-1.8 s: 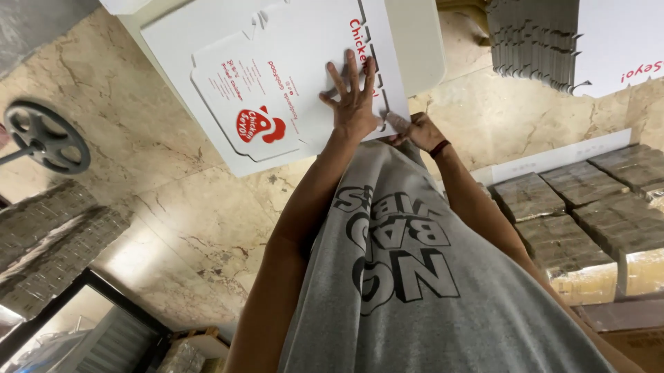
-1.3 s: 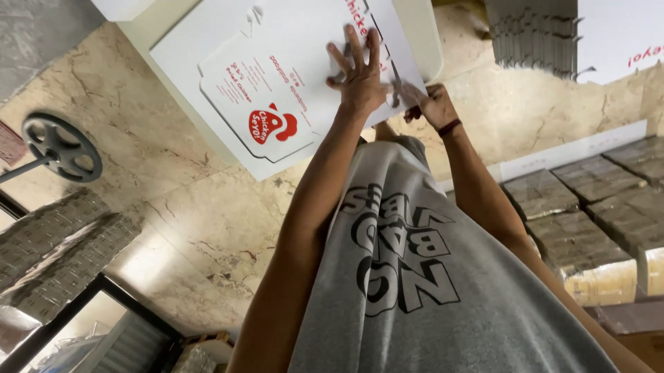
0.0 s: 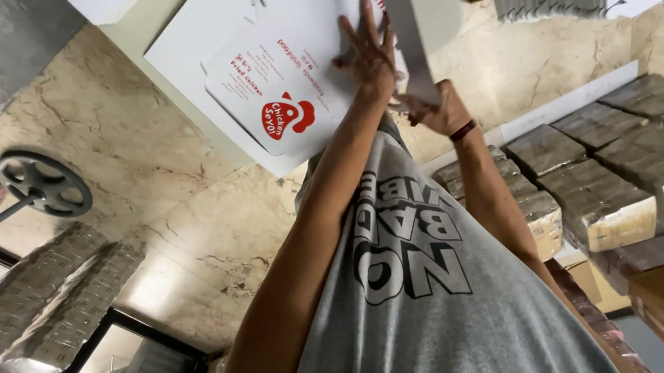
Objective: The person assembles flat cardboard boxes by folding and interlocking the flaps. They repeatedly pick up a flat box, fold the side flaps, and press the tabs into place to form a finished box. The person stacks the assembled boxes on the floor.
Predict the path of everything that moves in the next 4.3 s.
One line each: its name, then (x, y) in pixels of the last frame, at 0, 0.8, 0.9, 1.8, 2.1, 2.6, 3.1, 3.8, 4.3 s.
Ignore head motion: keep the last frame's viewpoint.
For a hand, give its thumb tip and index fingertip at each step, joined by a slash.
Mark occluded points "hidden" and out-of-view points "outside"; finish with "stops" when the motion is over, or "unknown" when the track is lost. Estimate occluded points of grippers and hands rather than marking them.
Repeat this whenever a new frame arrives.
die-cut ChickenSeyo box blanks: (301, 57) (302, 63) (312, 69) (316, 62) (317, 73) (314, 55) stops
white cardboard offcut frame: (296, 54) (296, 60) (307, 67) (310, 64) (312, 75) (311, 47) (305, 51) (271, 30) outside
left hand: (378, 70)/(389, 28) (351, 110)/(381, 70) (346, 101)/(380, 70) (332, 109)/(345, 63) (328, 105)/(346, 61) (268, 132)/(226, 123) (262, 136)/(231, 143) (210, 144)/(163, 153) outside
right hand: (401, 102)/(403, 102) (366, 114)/(370, 128) (374, 104)/(369, 118) (351, 112)/(348, 135) (356, 128)/(352, 127) (387, 97)/(394, 111) (393, 16)/outside outside outside

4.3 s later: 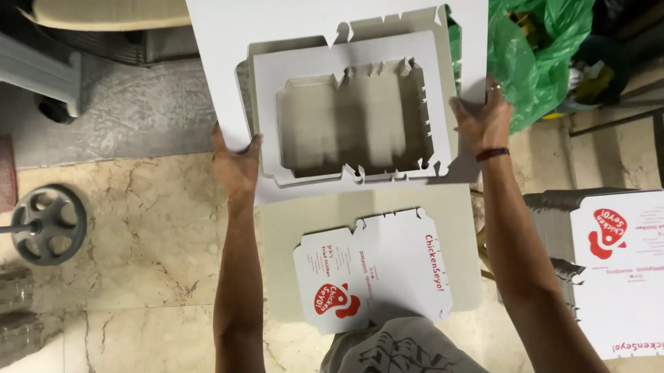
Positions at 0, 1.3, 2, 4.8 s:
die-cut ChickenSeyo box blanks: (371, 271) (371, 271) (455, 297) hidden
white cardboard offcut frame: (348, 88) (361, 129) (361, 129) hidden
left hand: (260, 136)/(221, 122) (311, 258)/(272, 238) (391, 271)/(396, 246) outside
right hand: (449, 104)/(478, 83) (438, 247)/(454, 222) (516, 344)/(516, 337) outside

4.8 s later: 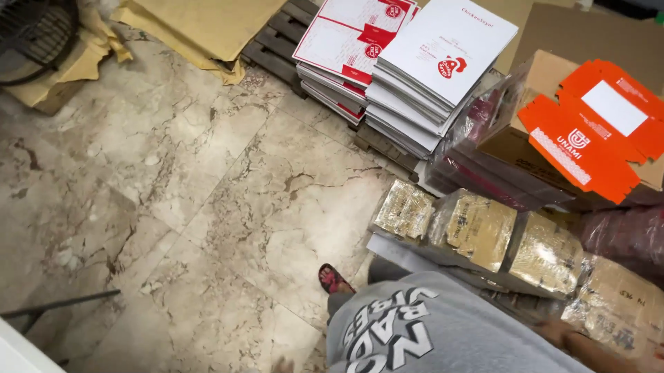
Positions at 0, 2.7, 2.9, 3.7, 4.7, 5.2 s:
stack of white printed ChickenSeyo sheets: (448, 48) outside (439, 19) (441, 28) (440, 39) (454, 21)
left hand: (282, 335)/(272, 333) (409, 10)/(395, 28) (396, 39)/(384, 54) (386, 7)/(376, 14) (396, 27)/(387, 40) outside

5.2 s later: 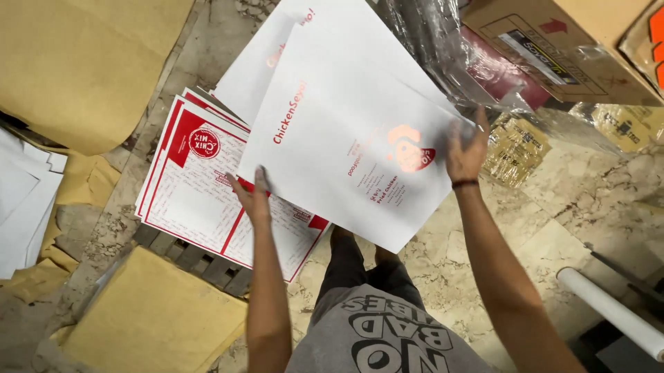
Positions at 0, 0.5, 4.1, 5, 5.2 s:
stack of white printed ChickenSeyo sheets: (355, 122) (370, 139) outside outside outside
left hand: (262, 170)/(228, 176) (270, 137)/(252, 144) unknown
right hand: (451, 122)/(477, 107) (471, 162)/(465, 169) outside outside outside

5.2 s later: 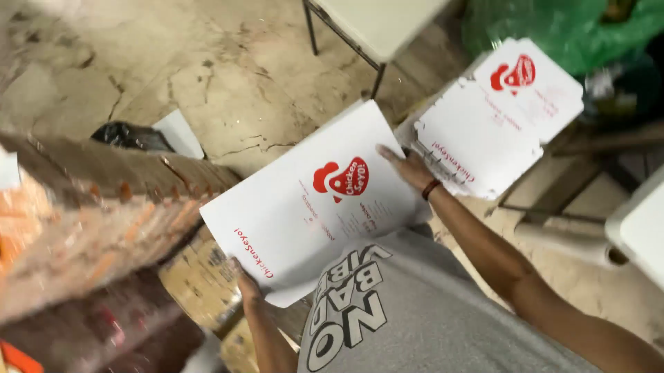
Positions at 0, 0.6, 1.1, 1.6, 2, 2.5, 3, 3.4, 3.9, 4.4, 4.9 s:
stack of white printed ChickenSeyo sheets: (316, 205) (307, 220) (280, 138) (282, 81) (301, 91) (294, 87) (308, 82) (303, 84) (305, 91) (305, 92) (300, 85)
left hand: (233, 266)/(238, 254) (227, 271)/(234, 260) (189, 151)/(199, 153) (205, 52)/(219, 61) (208, 56)/(204, 48) (243, 12)/(239, 4) (253, 17)/(247, 17) (249, 22)/(247, 18) (255, 41)/(255, 28) (258, 45)/(253, 25) (251, 31)/(250, 16)
right hand: (382, 154)/(384, 156) (355, 177)/(361, 176) (328, 110)/(344, 113) (348, 62)/(355, 74) (365, 84)/(377, 100) (373, 109)/(395, 110) (353, 155)/(367, 155) (359, 159)/(372, 156) (359, 154)/(371, 151) (358, 152)/(361, 152) (355, 150)/(369, 148)

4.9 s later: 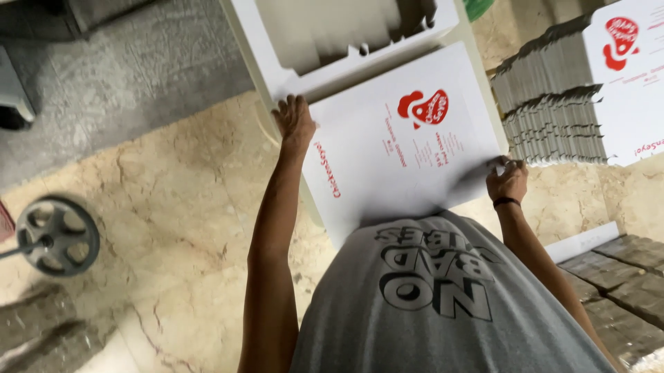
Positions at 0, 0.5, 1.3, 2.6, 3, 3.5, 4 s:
stack of white printed ChickenSeyo sheets: (399, 143) (407, 144) (405, 149) (394, 159) (386, 151) (398, 152) (397, 142)
left hand: (312, 120)/(301, 105) (332, 116)/(321, 103) (371, 114)/(362, 84) (331, 245)/(316, 233) (329, 214)/(299, 203) (307, 124)/(297, 111) (304, 118)/(293, 113)
right hand: (493, 171)/(501, 160) (493, 166)/(502, 161) (497, 178)/(489, 180) (485, 182)/(478, 184) (484, 181)/(477, 183) (488, 174)/(486, 175) (480, 171)/(481, 172)

